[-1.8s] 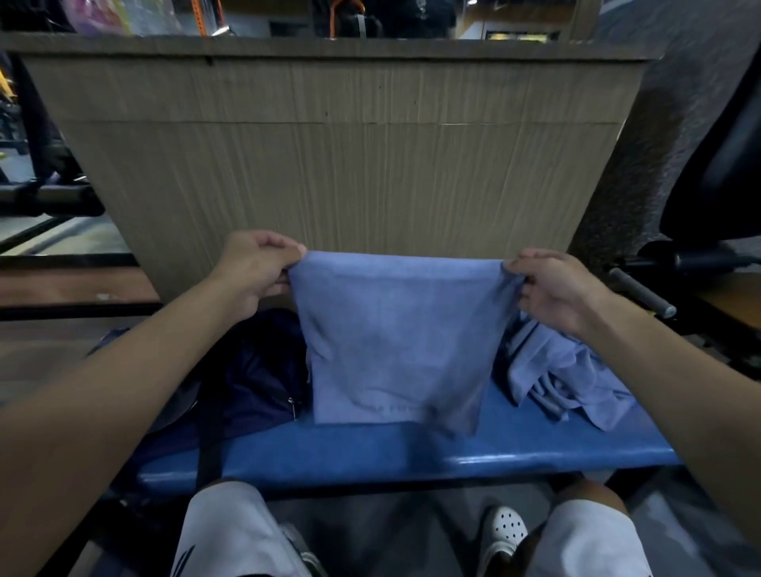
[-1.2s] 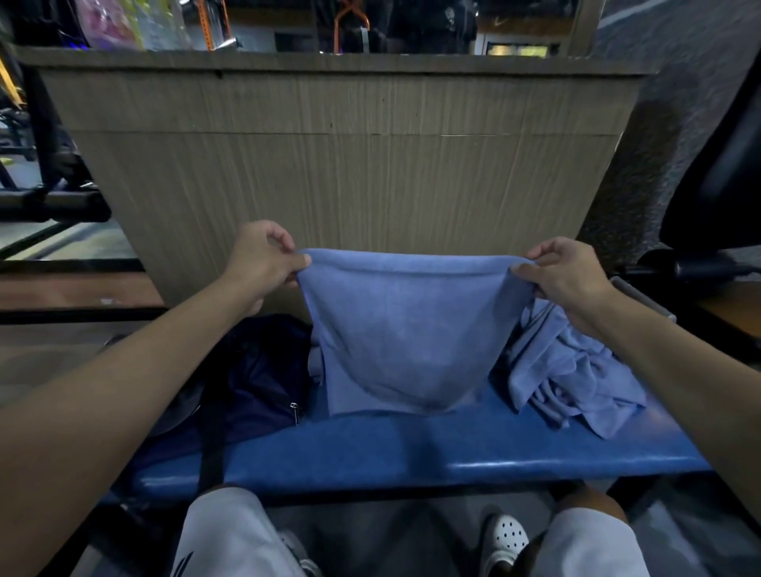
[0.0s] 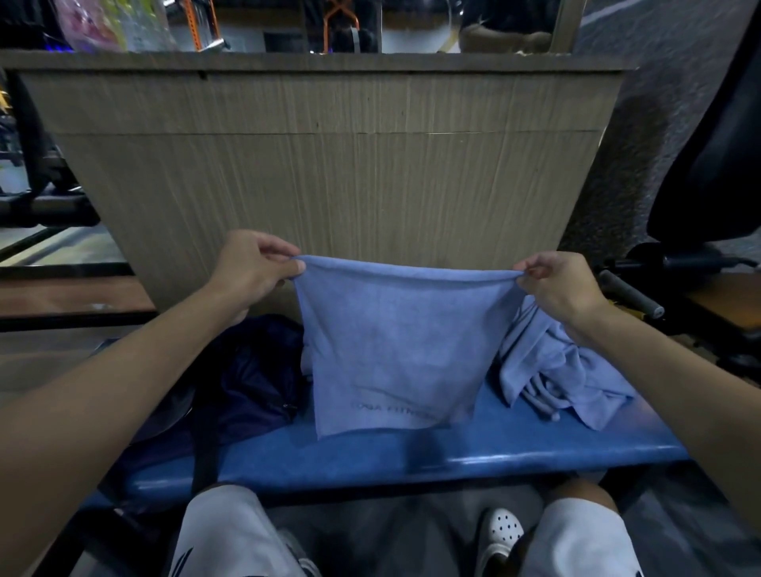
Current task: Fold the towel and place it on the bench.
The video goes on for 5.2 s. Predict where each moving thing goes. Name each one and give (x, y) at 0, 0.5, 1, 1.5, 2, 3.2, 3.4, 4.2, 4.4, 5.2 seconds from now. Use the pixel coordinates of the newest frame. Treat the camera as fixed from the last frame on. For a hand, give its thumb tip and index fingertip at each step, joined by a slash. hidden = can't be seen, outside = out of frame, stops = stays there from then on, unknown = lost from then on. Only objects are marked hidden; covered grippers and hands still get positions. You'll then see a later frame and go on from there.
light blue Yoga Fitness towel: (402, 343) (408, 342) (416, 357) (405, 374) (400, 385) (399, 383) (400, 384) (401, 377) (401, 377) (404, 358)
left hand: (303, 265)/(300, 253) (301, 267)/(300, 254) (300, 256)/(304, 262) (333, 310)/(333, 311) (334, 324)/(336, 326) (335, 424)/(330, 426) (339, 421)/(333, 420) (335, 402)/(328, 405) (333, 412)/(326, 413) (345, 364)/(339, 362)
right hand: (523, 280)/(514, 278) (535, 286)/(530, 280) (547, 267)/(544, 275) (482, 309)/(484, 314) (466, 331)/(461, 332) (468, 435)/(483, 432) (468, 434)/(485, 434) (466, 413)/(476, 416) (466, 414)/(478, 426) (473, 376)/(480, 373)

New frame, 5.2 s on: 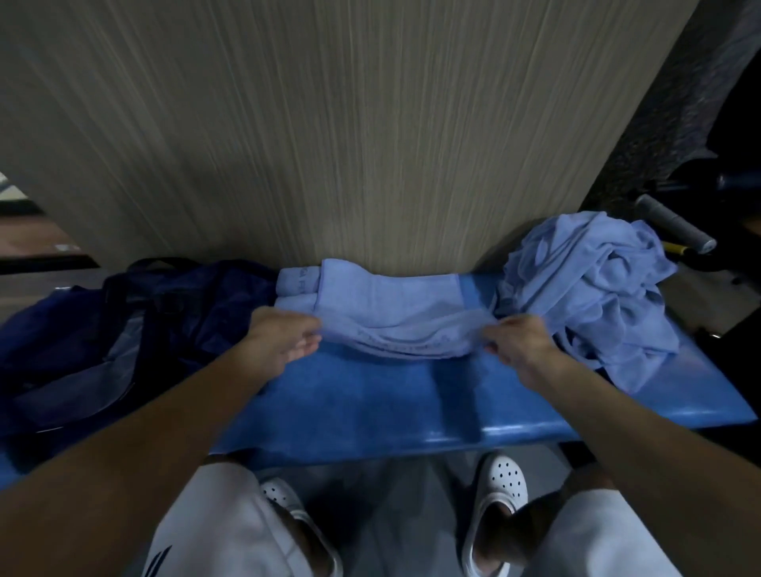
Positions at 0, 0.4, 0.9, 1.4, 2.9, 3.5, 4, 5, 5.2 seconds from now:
light blue Yoga Fitness towel: (398, 314) (432, 237) (419, 275) (428, 275) (426, 433) (417, 417) (411, 405) stops
left hand: (323, 325)/(315, 323) (319, 169)/(318, 167) (309, 169)/(303, 170) (308, 225)/(305, 215) (306, 439)/(310, 448) (323, 385)/(320, 391) (323, 363)/(324, 364) (342, 382)/(336, 357) (364, 409)/(363, 378)
right hand: (485, 336)/(495, 334) (562, 188)/(561, 185) (572, 188)/(576, 191) (569, 218)/(560, 218) (560, 435)/(559, 431) (515, 383)/(521, 394) (497, 360)/(499, 369) (500, 375)/(512, 374) (483, 390)/(493, 368)

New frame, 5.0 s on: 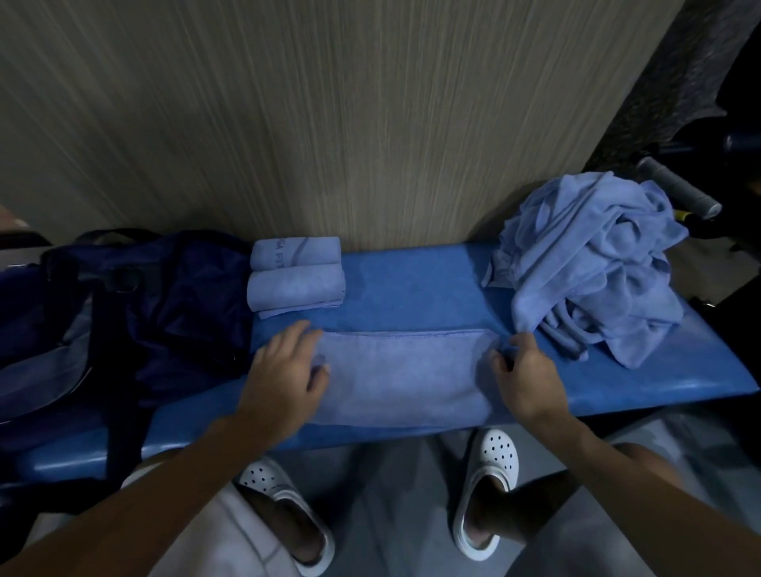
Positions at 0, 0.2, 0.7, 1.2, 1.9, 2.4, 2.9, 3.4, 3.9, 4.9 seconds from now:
light blue Yoga Fitness towel: (402, 378) (403, 380) (401, 379) (400, 382) (402, 378) (402, 377) (399, 378) (395, 371) (382, 370) (382, 370)
left hand: (324, 363)/(318, 335) (349, 390)/(348, 357) (339, 350)/(332, 329) (324, 342)/(310, 351) (370, 375)/(371, 342) (359, 374)/(356, 338) (432, 393)/(433, 351) (435, 354)/(432, 322) (415, 346)/(400, 324) (428, 366)/(423, 328)
right hand: (495, 351)/(508, 349) (478, 367)/(488, 343) (480, 359)/(479, 329) (488, 339)/(488, 340) (441, 365)/(444, 349) (458, 365)/(474, 340) (478, 365)/(509, 370) (470, 363)/(480, 349) (437, 385)/(430, 369) (447, 402)/(440, 373)

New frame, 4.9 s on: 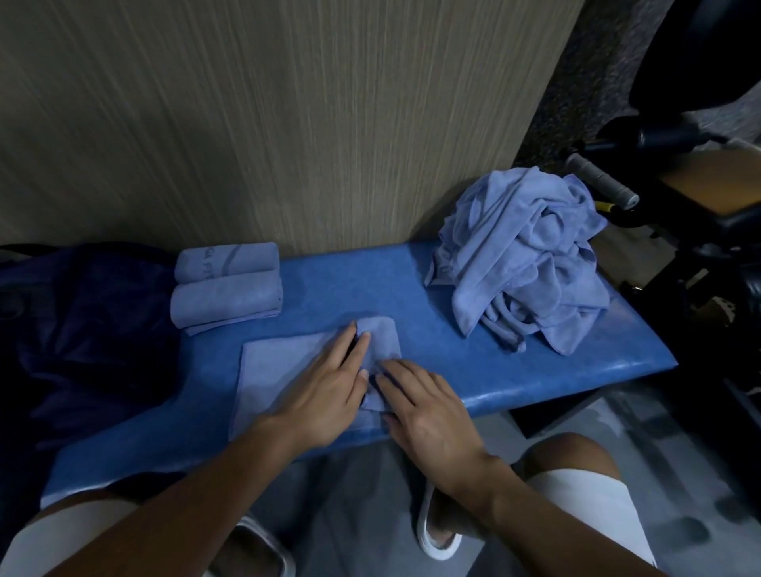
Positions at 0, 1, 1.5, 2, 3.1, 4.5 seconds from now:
light blue Yoga Fitness towel: (321, 381) (325, 380) (326, 379) (337, 376) (321, 382) (335, 368)
left hand: (366, 372)/(364, 333) (372, 385)/(371, 344) (377, 395)/(367, 339) (363, 395)/(362, 349) (332, 357)/(328, 325) (323, 358)/(334, 299)
right hand: (390, 408)/(382, 378) (386, 425)/(386, 386) (388, 379)/(407, 383) (385, 376)/(408, 358) (348, 425)/(343, 377) (372, 373)/(362, 333)

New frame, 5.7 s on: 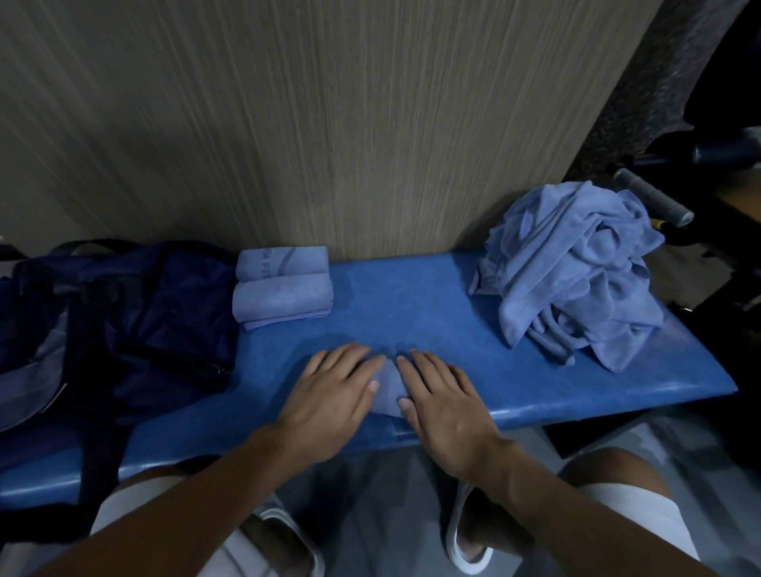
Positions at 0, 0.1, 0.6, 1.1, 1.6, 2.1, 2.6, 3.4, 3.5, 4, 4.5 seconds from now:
light blue Yoga Fitness towel: (385, 385) (388, 385) (381, 384) (328, 349) (292, 338) (290, 333) (287, 336) (282, 329) (280, 327) (255, 327) (255, 327)
left hand: (371, 382)/(379, 359) (375, 386)/(381, 352) (364, 379)/(345, 352) (299, 339)/(275, 326) (283, 384)/(291, 339) (276, 379)/(285, 334) (274, 392)/(283, 349) (271, 376)/(275, 339) (273, 367)/(275, 338) (336, 313)/(339, 293) (552, 252)/(531, 245)
right hand: (403, 396)/(404, 363) (403, 390)/(404, 361) (406, 382)/(422, 353) (356, 334)/(371, 318) (313, 336)/(317, 307) (326, 351)/(308, 326) (320, 349)/(307, 328) (323, 355)/(294, 318) (320, 352)/(293, 314) (396, 338)/(376, 299) (583, 291)/(581, 245)

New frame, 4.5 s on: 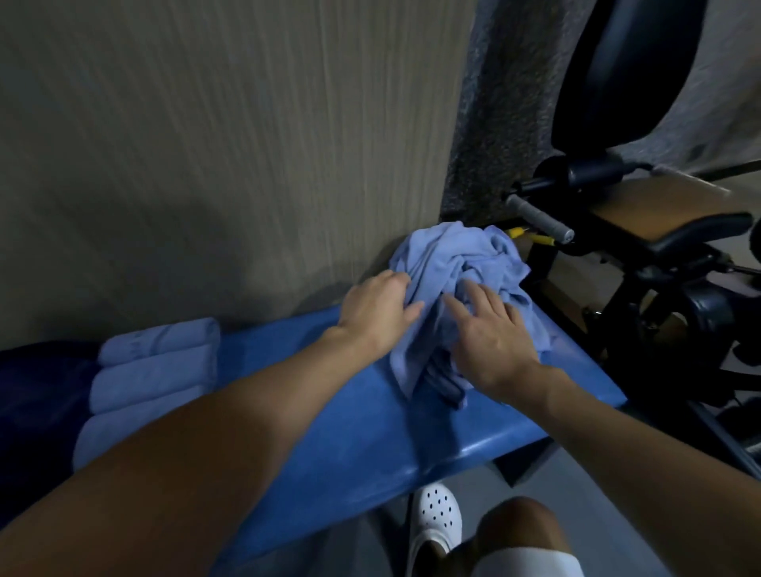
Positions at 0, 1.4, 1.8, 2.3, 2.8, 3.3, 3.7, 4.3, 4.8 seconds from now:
light blue Yoga Fitness towel: (438, 292) (264, 423) (264, 452) (213, 429) (171, 461) (172, 376) (187, 360) (208, 340) (231, 334)
left hand: (419, 300)/(402, 295) (227, 389)/(245, 417) (184, 365)/(194, 374) (21, 295)/(35, 329) (5, 319)/(10, 343) outside outside outside outside
right hand: (455, 335)/(448, 288) (298, 315)/(284, 297) (340, 322)/(310, 346) (347, 381)/(320, 372) (347, 355)/(336, 331) (367, 247)/(361, 235) (400, 222)/(396, 204) (429, 209)/(429, 188) (470, 167)/(467, 166)

